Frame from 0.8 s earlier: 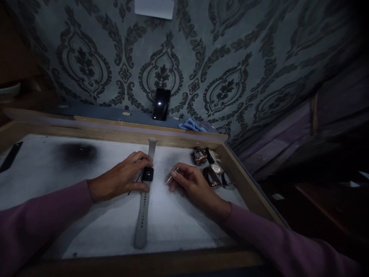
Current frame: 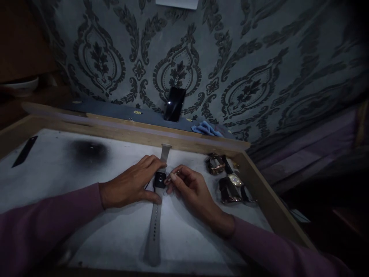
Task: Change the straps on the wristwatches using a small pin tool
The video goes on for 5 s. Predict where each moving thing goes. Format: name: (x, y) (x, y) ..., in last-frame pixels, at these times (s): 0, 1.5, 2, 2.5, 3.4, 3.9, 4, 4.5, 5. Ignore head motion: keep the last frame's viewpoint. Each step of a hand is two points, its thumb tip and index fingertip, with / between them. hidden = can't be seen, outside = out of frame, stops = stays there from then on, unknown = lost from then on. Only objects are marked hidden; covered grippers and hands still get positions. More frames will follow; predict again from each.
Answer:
black smartwatch with grey buckle strap: (160, 180) (160, 181) (159, 181) (160, 181) (160, 181) (162, 188) (161, 189) (162, 191) (165, 189)
grey perforated watch strap: (155, 231) (156, 233) (155, 234) (155, 234) (155, 235) (154, 233) (154, 228) (158, 211) (154, 198)
small metal pin tool: (172, 176) (166, 183) (168, 180) (168, 180) (166, 183) (167, 173) (165, 171) (166, 172) (172, 172)
right hand: (169, 173)/(169, 181) (165, 183)/(164, 190) (166, 178)/(167, 184) (166, 178)/(166, 184) (166, 180)/(166, 188) (167, 167)/(165, 172) (167, 165)/(163, 170) (170, 165)/(167, 170) (173, 163)/(174, 172)

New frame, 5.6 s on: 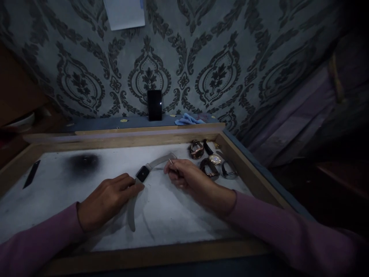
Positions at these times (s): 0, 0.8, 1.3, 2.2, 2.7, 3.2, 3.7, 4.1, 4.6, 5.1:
black smartwatch with grey buckle strap: (143, 174) (147, 179) (147, 178) (143, 178) (142, 180) (142, 182) (154, 180) (152, 181) (148, 182) (140, 178)
grey perforated watch strap: (131, 210) (122, 179) (117, 164) (112, 162) stops
small metal pin tool: (172, 165) hidden hidden (171, 174) (168, 169) (171, 166) (168, 169) (163, 171) (167, 177) (173, 191)
left hand: (131, 189)/(146, 189) (134, 188)/(148, 188) (130, 163)/(119, 172) (137, 179)/(148, 178) (143, 185)/(148, 178) (145, 186)/(150, 177) (170, 181)/(165, 192) (168, 185)/(160, 192) (148, 177)/(152, 176) (143, 182)/(146, 180)
right hand: (167, 167)/(168, 172) (140, 164)/(137, 165) (137, 158)/(136, 163) (162, 160)/(159, 164) (165, 156)/(161, 159) (167, 157)/(167, 156) (164, 155)/(166, 160) (158, 157)/(160, 166) (162, 163)/(163, 173) (176, 187)/(178, 191)

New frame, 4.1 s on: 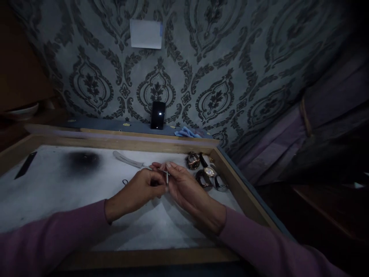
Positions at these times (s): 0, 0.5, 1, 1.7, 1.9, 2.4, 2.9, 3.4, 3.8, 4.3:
black smartwatch with grey buckle strap: (155, 183) (148, 185) (140, 181) (141, 176) (141, 176) (141, 177) (141, 179) (141, 179) (140, 176) (140, 174)
small metal pin tool: (167, 175) (168, 182) (171, 196) (161, 200) (161, 199) (158, 197) (157, 197) (156, 195) (156, 193) (155, 191)
left hand: (169, 189)/(161, 194) (148, 180)/(153, 180) (143, 185)/(146, 183) (137, 186)/(153, 192) (138, 187)/(152, 193) (141, 190)/(152, 194) (140, 189)/(152, 196) (140, 191)/(152, 197) (141, 189)/(154, 190) (142, 187)/(152, 190)
right hand: (164, 161)/(164, 170) (166, 168)/(164, 178) (175, 192)/(175, 197) (166, 204)/(165, 207) (166, 204)/(163, 205) (164, 203)/(162, 205) (163, 204)/(161, 209) (163, 202)/(159, 204) (162, 200)/(161, 203) (162, 197)/(162, 201)

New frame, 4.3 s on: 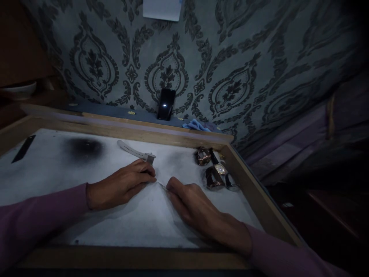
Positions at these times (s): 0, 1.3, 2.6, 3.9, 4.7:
black smartwatch with grey buckle strap: (147, 168) (147, 167) (142, 159) (151, 186) (155, 188)
small metal pin tool: (163, 186) (163, 183) (165, 173) (173, 179) (167, 164)
left hand: (149, 182)/(160, 185) (150, 189)/(161, 193) (146, 173)/(154, 180) (150, 186)/(158, 181) (156, 193)/(159, 178)
right hand: (170, 194)/(169, 197) (166, 180)/(167, 187) (161, 166)/(165, 179) (171, 164)/(171, 179) (165, 156)/(164, 171)

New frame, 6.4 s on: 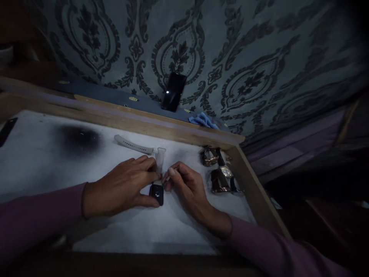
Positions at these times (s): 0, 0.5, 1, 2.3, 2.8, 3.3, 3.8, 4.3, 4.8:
right hand: (169, 167)/(166, 180) (165, 170)/(163, 183) (165, 171)/(164, 184) (165, 172)/(163, 183) (163, 176)/(163, 188) (164, 174)/(164, 186) stops

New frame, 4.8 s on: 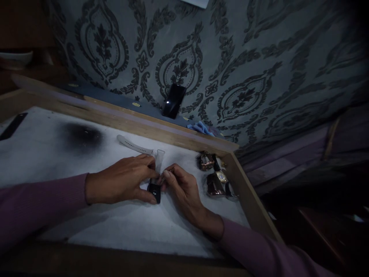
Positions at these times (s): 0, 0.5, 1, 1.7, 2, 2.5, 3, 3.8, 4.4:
small metal pin tool: (165, 177) (164, 177) (163, 178) (161, 178) (163, 177) (162, 180) (174, 192) (169, 198) (165, 198)
right hand: (164, 169)/(161, 182) (162, 170)/(161, 183) (161, 171)/(162, 185) (160, 176)/(159, 187) (162, 173)/(161, 185) (163, 177)/(164, 185) (170, 192)/(171, 197) (174, 200)/(171, 205) (170, 201)/(168, 207)

